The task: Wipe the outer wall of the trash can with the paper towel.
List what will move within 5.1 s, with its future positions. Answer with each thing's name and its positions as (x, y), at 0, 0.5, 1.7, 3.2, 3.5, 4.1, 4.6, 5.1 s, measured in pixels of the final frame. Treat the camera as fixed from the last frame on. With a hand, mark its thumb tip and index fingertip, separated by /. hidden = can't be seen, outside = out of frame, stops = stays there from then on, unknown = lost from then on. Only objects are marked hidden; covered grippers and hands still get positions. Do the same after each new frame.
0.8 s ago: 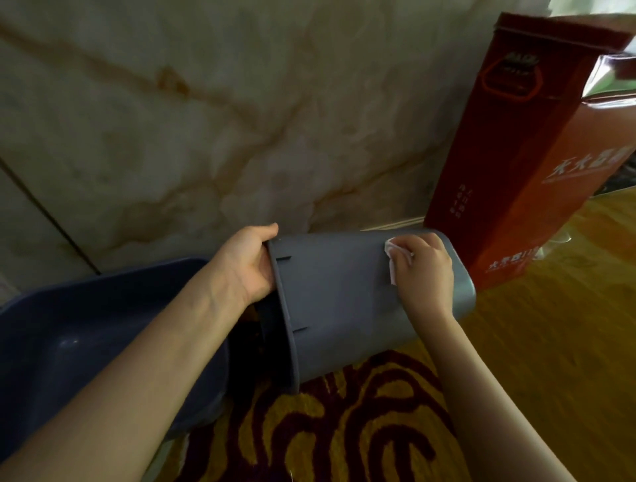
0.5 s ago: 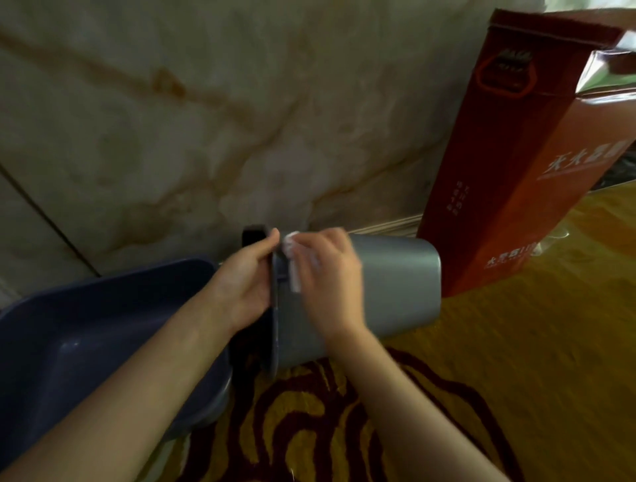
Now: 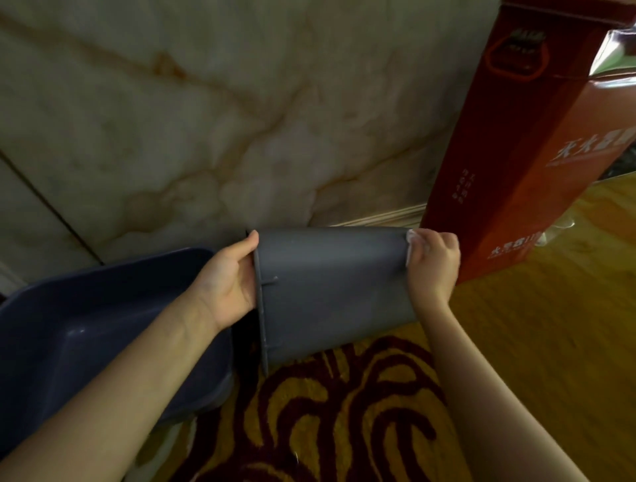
crumpled white paper towel: (410, 244) (263, 273) (315, 299) (327, 295) (298, 296) (339, 292) (387, 279) (394, 300)
left hand: (263, 234)/(290, 240) (261, 253)/(286, 261) (263, 251)/(284, 254) (268, 238)/(288, 235) (270, 239)/(289, 241) (271, 238)/(288, 239) (269, 235)/(289, 232) (272, 240)/(289, 243)
right hand: (417, 233)/(416, 229) (270, 271)/(268, 269) (316, 313)/(313, 297) (328, 296)/(324, 279) (304, 308)/(289, 279) (343, 286)/(339, 277) (387, 283)/(385, 264) (397, 306)/(393, 293)

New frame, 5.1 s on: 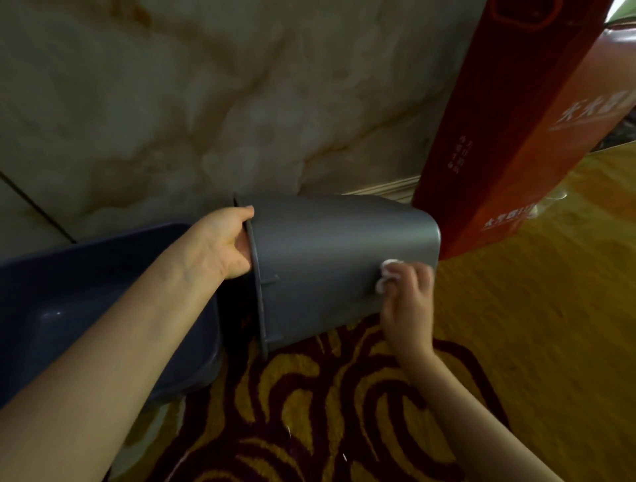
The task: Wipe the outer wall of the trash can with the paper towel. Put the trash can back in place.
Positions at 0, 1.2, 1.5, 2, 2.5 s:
gray plastic trash can: (333, 266) (338, 254) (350, 257) (313, 227) (304, 199)
crumpled white paper towel: (388, 273) (437, 284) (438, 218) (358, 120) (288, 222)
left hand: (259, 211)/(277, 214) (299, 240)/(299, 229) (307, 236)/(315, 227) (269, 234)/(272, 243) (285, 250)/(292, 238)
right hand: (391, 279)/(387, 266) (445, 282)/(442, 274) (446, 204)/(441, 198) (357, 104)/(359, 97) (297, 200)/(280, 191)

